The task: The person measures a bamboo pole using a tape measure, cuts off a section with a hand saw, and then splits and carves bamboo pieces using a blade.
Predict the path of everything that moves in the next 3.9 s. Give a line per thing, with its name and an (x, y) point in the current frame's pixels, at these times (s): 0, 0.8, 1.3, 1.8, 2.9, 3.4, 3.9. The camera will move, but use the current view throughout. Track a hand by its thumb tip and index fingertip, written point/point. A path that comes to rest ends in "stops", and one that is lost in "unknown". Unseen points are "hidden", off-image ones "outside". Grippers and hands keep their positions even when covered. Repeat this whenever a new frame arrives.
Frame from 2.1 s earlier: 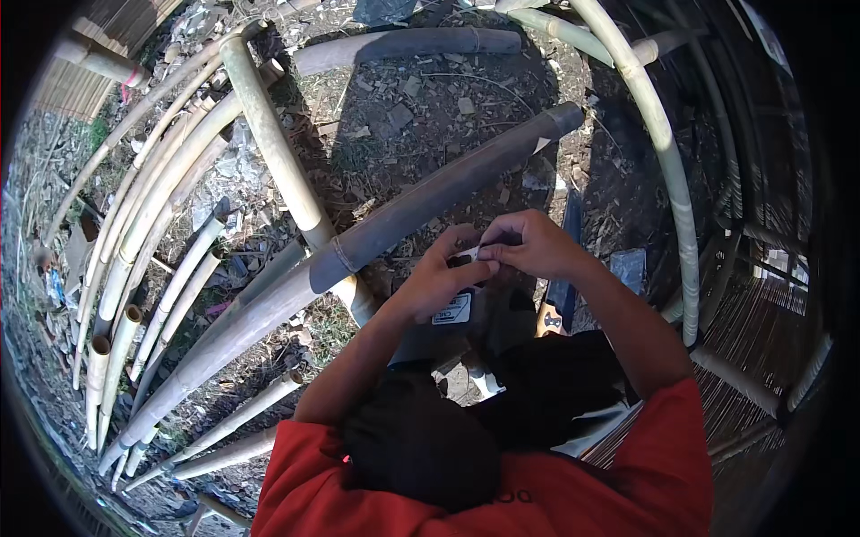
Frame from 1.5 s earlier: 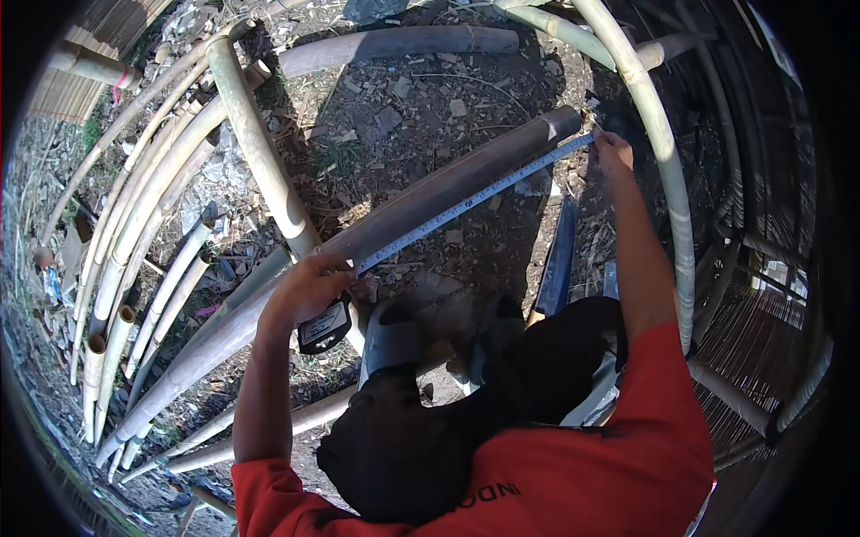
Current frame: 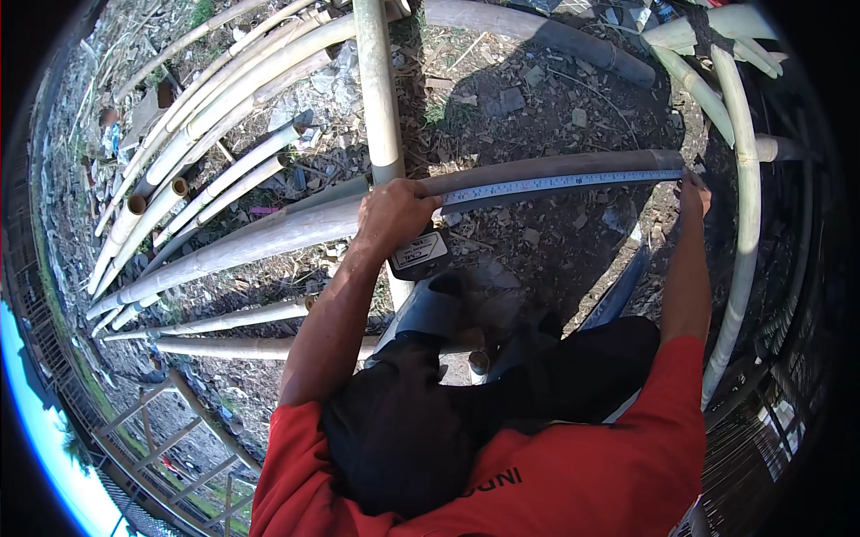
tape measure: (419, 251) (410, 264) (409, 266) (422, 298) (365, 284) stops
long grey-brown bamboo pole: (343, 219) (343, 219) (343, 219) (306, 218) (308, 223) (335, 201) (398, 159)
left hand: (440, 203)/(427, 198) (413, 210)/(405, 211) (410, 209)/(402, 210) (446, 249)/(441, 244) (438, 196)/(424, 179) (450, 183)/(430, 168) (461, 156)/(444, 137)
right hand: (685, 167)/(685, 168) (455, 184)/(466, 170) (449, 195)/(458, 180) (451, 195)/(461, 182) (451, 194)/(458, 176) (486, 188)/(467, 150) (590, 314)/(609, 290)

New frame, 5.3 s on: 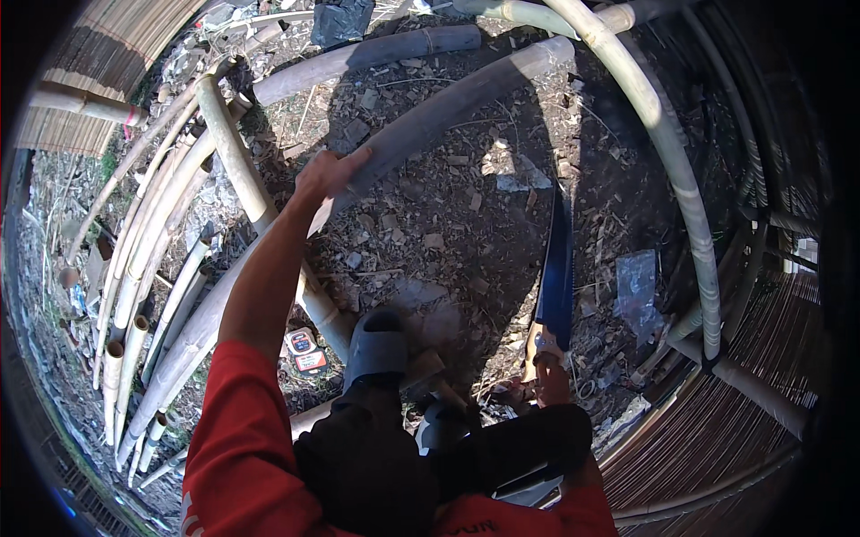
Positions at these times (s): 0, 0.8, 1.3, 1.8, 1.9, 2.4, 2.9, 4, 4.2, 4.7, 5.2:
long grey-brown bamboo pole: (296, 211) (269, 229) (277, 226) (271, 229) (270, 229) (266, 230) (266, 235) (265, 235) (277, 231) (273, 238) (262, 246)
hand saw with wooden handle: (554, 295) (596, 253) (169, 119) (264, 209) (273, 229) (211, 188) (235, 192) (174, 250) (298, 144) (263, 179) (205, 243)
left hand: (370, 151)/(347, 174) (355, 143)/(332, 157) (351, 139)/(333, 162) (344, 145)/(321, 163) (349, 143)/(324, 160) (346, 145)/(323, 167) (347, 183)/(330, 158) (341, 184)/(325, 159) (361, 182)/(346, 156) (347, 185)/(333, 160) (346, 190)/(331, 163)
right hand: (541, 378)/(540, 360) (660, 404)/(648, 391) (476, 262)/(467, 279) (484, 308)/(483, 315) (513, 341)/(503, 346) (477, 307)/(482, 320) (461, 277)/(463, 292) (475, 300)/(476, 321) (424, 205)/(430, 226) (441, 246)/(446, 265) (472, 298)/(471, 315)

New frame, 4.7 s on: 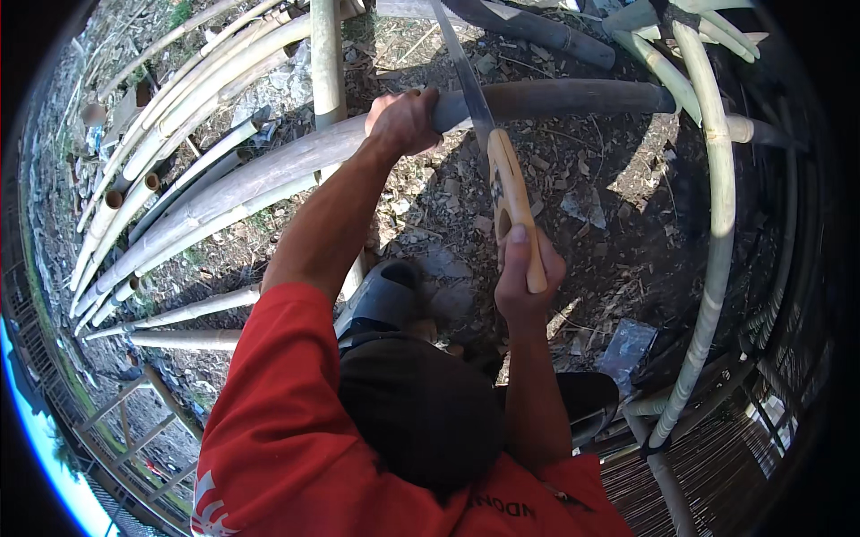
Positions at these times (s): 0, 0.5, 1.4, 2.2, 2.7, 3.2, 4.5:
long grey-brown bamboo pole: (325, 146) (310, 149) (314, 149) (324, 154) (313, 157) (357, 171) (328, 163)
hand saw with wooden handle: (490, 141) (488, 207) (502, 239) (497, 191) (496, 223) (506, 230) (495, 151)
short grey-brown bamboo section: (503, 19) (503, 19) (503, 19) (503, 19) (503, 19) (490, 15) (554, 79)
left hand: (430, 131)/(427, 101) (426, 136)/(424, 103) (427, 139)/(425, 108) (432, 144)/(428, 112) (432, 149)/(429, 112) (369, 25)/(365, 6) (441, 145)/(436, 118)
right hand: (514, 246)/(506, 263) (520, 307)/(506, 319) (518, 326)/(509, 331) (517, 295)/(509, 308) (521, 318)/(511, 324) (530, 357)/(513, 358) (520, 258)/(514, 279)

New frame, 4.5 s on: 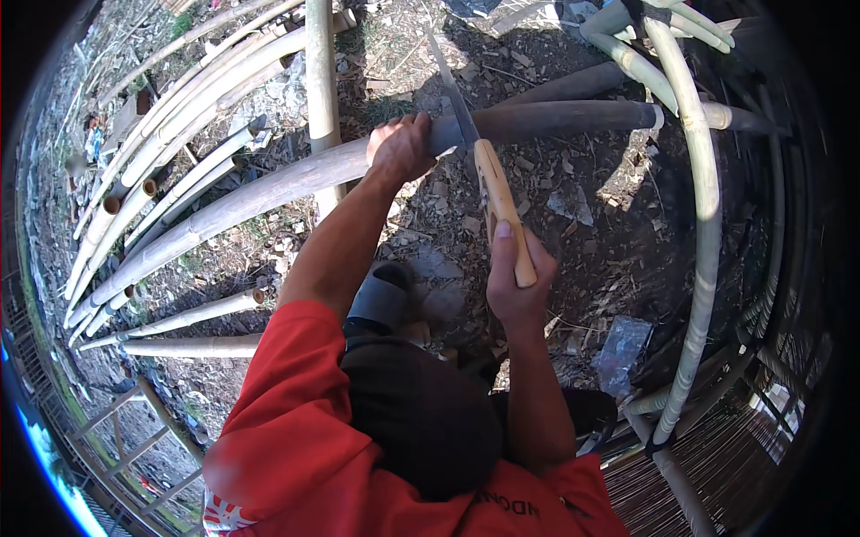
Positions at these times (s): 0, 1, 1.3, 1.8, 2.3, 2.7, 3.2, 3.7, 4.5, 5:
hand saw with wooden handle: (478, 145) (483, 240) (485, 153) (476, 170) (473, 240) (470, 232) (477, 262) (471, 222) (473, 244) (462, 172)
left hand: (430, 150)/(425, 124) (417, 160)/(413, 126) (428, 159)/(425, 131) (425, 160)/(422, 129) (410, 161)/(409, 129) (413, 169)/(411, 137) (411, 163)/(408, 135) (419, 166)/(415, 133) (410, 163)/(408, 132) (418, 162)/(415, 131)
right hand: (507, 244)/(502, 266) (512, 330)/(499, 345) (505, 234)/(494, 255) (498, 270)/(488, 285) (495, 315)/(490, 329) (494, 319)/(484, 332) (488, 336)/(484, 351) (496, 305)/(484, 317) (493, 325)/(483, 332) (485, 260)/(480, 274)

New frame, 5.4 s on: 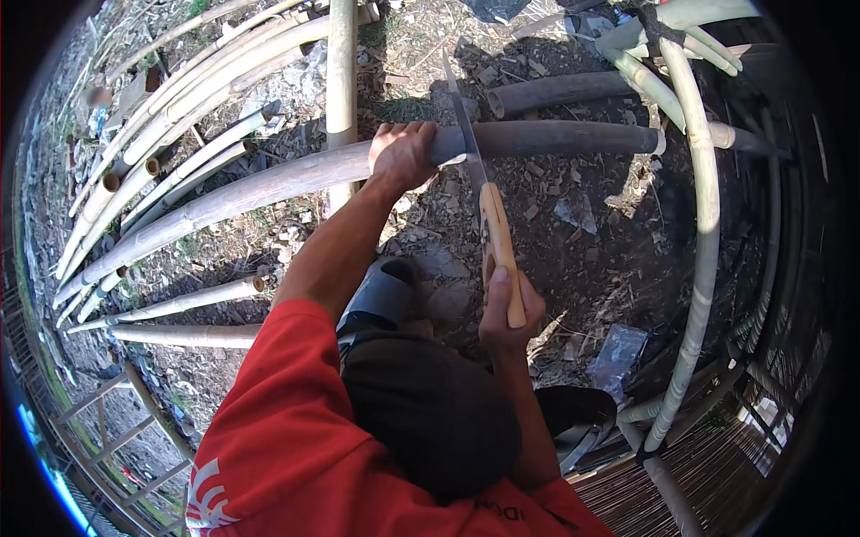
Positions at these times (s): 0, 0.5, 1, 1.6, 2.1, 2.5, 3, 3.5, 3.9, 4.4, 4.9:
long grey-brown bamboo pole: (328, 169) (338, 164) (331, 168) (324, 176) (335, 171) (328, 161) (325, 143) (337, 158) (335, 156) (337, 149) (320, 153)
hand saw with wooden handle: (485, 188) (489, 158) (485, 197) (485, 245) (489, 174) (484, 187) (485, 208) (486, 142) (485, 151) (489, 152) (483, 198)
left hand: (438, 161)/(434, 133) (440, 166)/(437, 136) (432, 166)/(429, 134) (428, 173)/(425, 138) (439, 171)/(435, 137) (432, 158)/(431, 124) (425, 138)/(425, 101) (437, 151)/(435, 123) (433, 148)/(433, 121) (432, 142)/(430, 113) (428, 143)/(425, 114)
right hand: (506, 272)/(499, 292) (499, 254)/(492, 270) (495, 294)/(490, 310) (498, 320)/(490, 334) (501, 256)/(495, 279) (503, 268)/(494, 284) (498, 312)/(495, 326) (497, 231)/(490, 250) (499, 238)/(491, 258) (493, 243)/(490, 260) (497, 288)/(492, 299)

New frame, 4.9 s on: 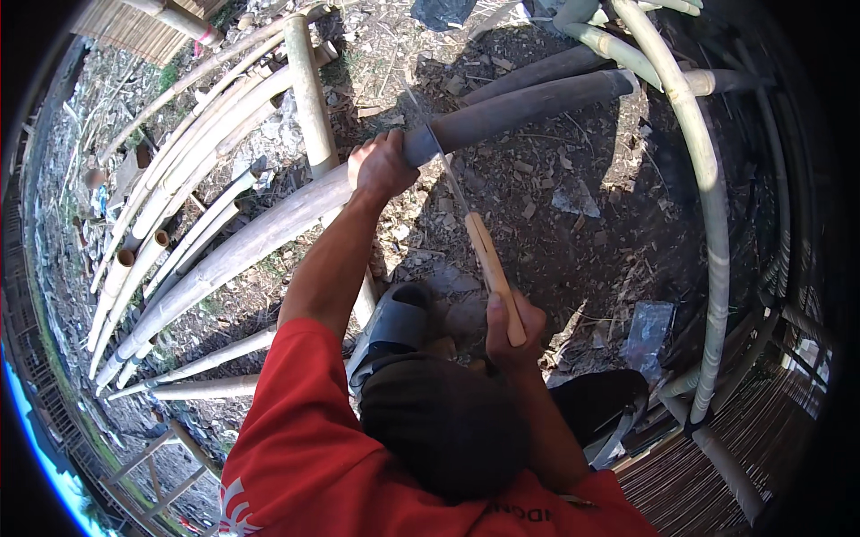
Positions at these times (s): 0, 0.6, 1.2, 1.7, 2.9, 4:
long grey-brown bamboo pole: (313, 200) (307, 191) (323, 179) (313, 183) (283, 187) (285, 191)
hand saw with wooden handle: (469, 215) (481, 241) (464, 152) (462, 175) (475, 226) (559, 257)
left hand: (413, 168)/(405, 139) (404, 158)/(393, 127) (418, 151)/(404, 121) (410, 157)/(398, 124) (400, 154)/(389, 125) (398, 153)/(391, 117)
right hand: (499, 301)/(498, 312) (505, 308)/(503, 322) (474, 223)/(478, 241) (483, 262)/(483, 274) (507, 306)/(501, 318) (604, 378)/(585, 372)

